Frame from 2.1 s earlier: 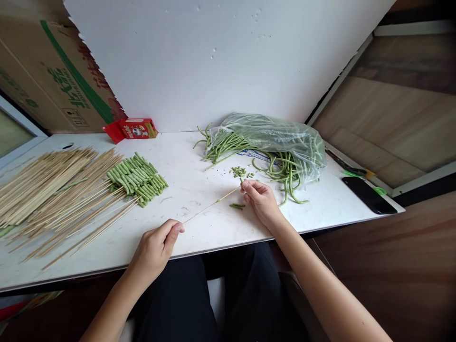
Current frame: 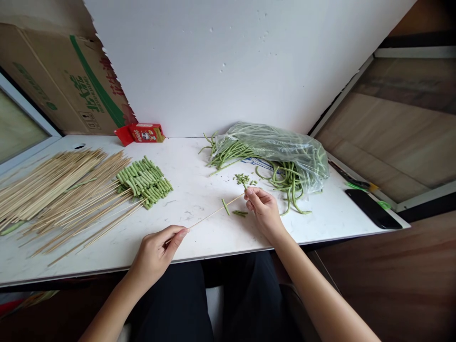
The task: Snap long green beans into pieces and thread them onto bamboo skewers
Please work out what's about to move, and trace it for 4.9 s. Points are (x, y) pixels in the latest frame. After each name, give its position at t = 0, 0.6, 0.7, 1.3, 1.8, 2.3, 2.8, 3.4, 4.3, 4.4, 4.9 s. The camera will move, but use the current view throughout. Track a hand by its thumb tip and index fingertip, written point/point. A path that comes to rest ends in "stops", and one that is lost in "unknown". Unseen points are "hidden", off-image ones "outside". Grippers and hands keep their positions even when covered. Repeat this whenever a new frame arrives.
short green bean piece: (226, 206) (222, 205) (223, 205) (221, 205) (218, 200) (221, 204) stops
short green bean piece: (246, 189) (232, 198) (231, 198) (224, 204) (221, 198) (224, 202) stops
short green bean piece: (242, 212) (242, 212) (242, 212) (242, 212) (242, 212) (239, 214) (246, 188) stops
right hand: (248, 190)/(245, 196) (235, 198)/(234, 205) (233, 200)/(232, 207) (226, 206)/(226, 211) (242, 207)/(239, 207) (242, 214)/(241, 215) (249, 194)/(247, 190) stops

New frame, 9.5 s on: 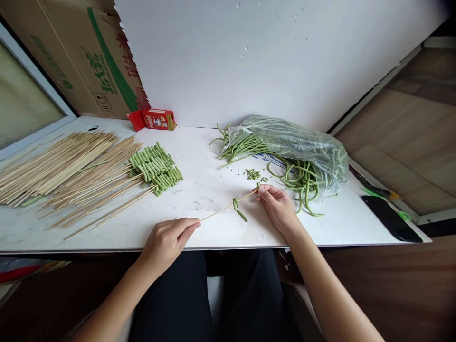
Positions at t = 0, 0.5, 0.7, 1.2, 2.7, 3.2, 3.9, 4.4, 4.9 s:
short green bean piece: (257, 188) (256, 189) (240, 198) (239, 201) (236, 200) stops
short green bean piece: (242, 216) (242, 216) (242, 216) (242, 216) (259, 187) stops
right hand: (259, 189)/(257, 192) (258, 189)/(256, 195) (244, 199)/(246, 202) (240, 202)/(240, 206) (262, 192)/(259, 191) (261, 193)/(259, 191) (261, 193)/(259, 190) (260, 193)/(259, 194) (258, 194)/(257, 195)

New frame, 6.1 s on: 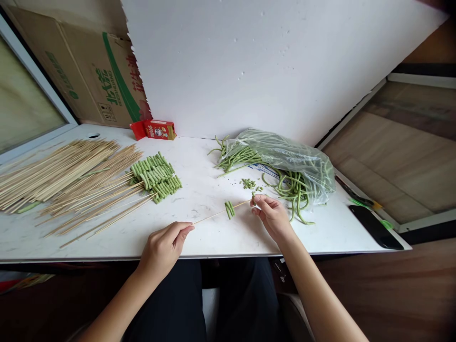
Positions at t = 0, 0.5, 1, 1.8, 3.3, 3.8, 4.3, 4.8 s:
bamboo skewer: (213, 216) (212, 218) (214, 219) (203, 203) (197, 201) stops
short green bean piece: (227, 210) (228, 210) (230, 214) (213, 197) (205, 192) stops
short green bean piece: (230, 209) (231, 209) (232, 212) (214, 196) (207, 191) stops
short green bean piece: (232, 208) (233, 208) (233, 210) (217, 195) (209, 191) stops
short green bean piece: (253, 198) (252, 198) (234, 208) (219, 194) (211, 190) stops
whole long green bean: hidden hidden hidden hidden hidden hidden (255, 140) (284, 106)
left hand: (188, 229)/(190, 227) (188, 229)/(190, 232) (190, 231)/(192, 234) (179, 222)/(177, 230) (177, 217)/(176, 227) stops
right hand: (254, 197)/(253, 202) (254, 198)/(251, 202) (238, 207)/(236, 213) (257, 194)/(252, 196) (248, 155)/(250, 149) (252, 153)/(254, 148) (259, 141)/(259, 144) (288, 102)/(286, 102)

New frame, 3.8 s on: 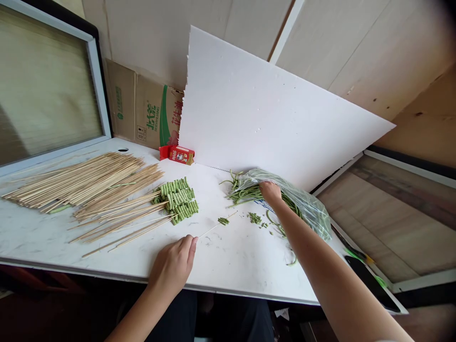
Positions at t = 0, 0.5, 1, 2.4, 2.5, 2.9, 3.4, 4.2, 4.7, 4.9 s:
bamboo skewer: (212, 228) (212, 228) (213, 228) (201, 231) stops
short green bean piece: (221, 221) (221, 222) (221, 222) (208, 223) stops
short green bean piece: (222, 220) (222, 221) (223, 221) (210, 222) stops
short green bean piece: (224, 220) (225, 221) (225, 221) (211, 221) stops
short green bean piece: (227, 220) (227, 221) (227, 221) (213, 220) stops
whole long green bean: hidden (263, 180) (292, 162) (265, 215) (247, 230) (250, 248) (245, 240) (228, 223) (224, 223) (221, 220)
left hand: (195, 242)/(191, 252) (195, 241)/(191, 252) (195, 243)/(190, 252) (204, 248)/(207, 228) (216, 258)/(215, 230) (207, 244)/(210, 249) (204, 242)/(208, 248) (200, 233)/(204, 242) (199, 233)/(199, 240) (200, 234)/(200, 242)
right hand: (258, 190)/(260, 186) (267, 182)/(267, 184) (296, 160)/(294, 159) (278, 215)/(262, 212) (260, 231)/(244, 227) (258, 211)/(253, 209) (273, 206)/(273, 208) (272, 204)/(272, 206) (260, 251)/(258, 243) (239, 269)/(236, 258)

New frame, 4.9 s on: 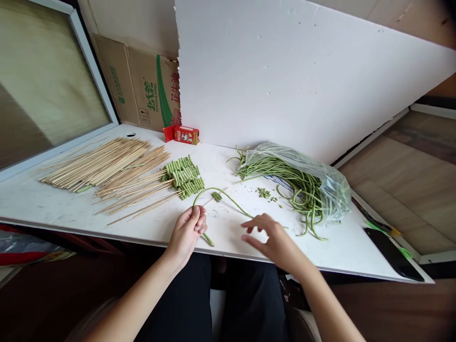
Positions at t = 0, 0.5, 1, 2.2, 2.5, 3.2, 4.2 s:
whole long green bean: (224, 193) (220, 198) (228, 207) (224, 206) (224, 205) (223, 205) (226, 203)
left hand: (202, 205)/(205, 213) (211, 211)/(214, 217) (228, 234)/(227, 224) (235, 245)/(236, 251) (234, 244)/(233, 256) (233, 245)/(234, 250) (231, 250)/(232, 266)
right hand: (243, 236)/(241, 227) (230, 250)/(222, 245) (246, 245)/(243, 244) (240, 249)/(241, 251) (239, 252)/(238, 254) (247, 243)/(242, 247) (241, 250)/(240, 256)

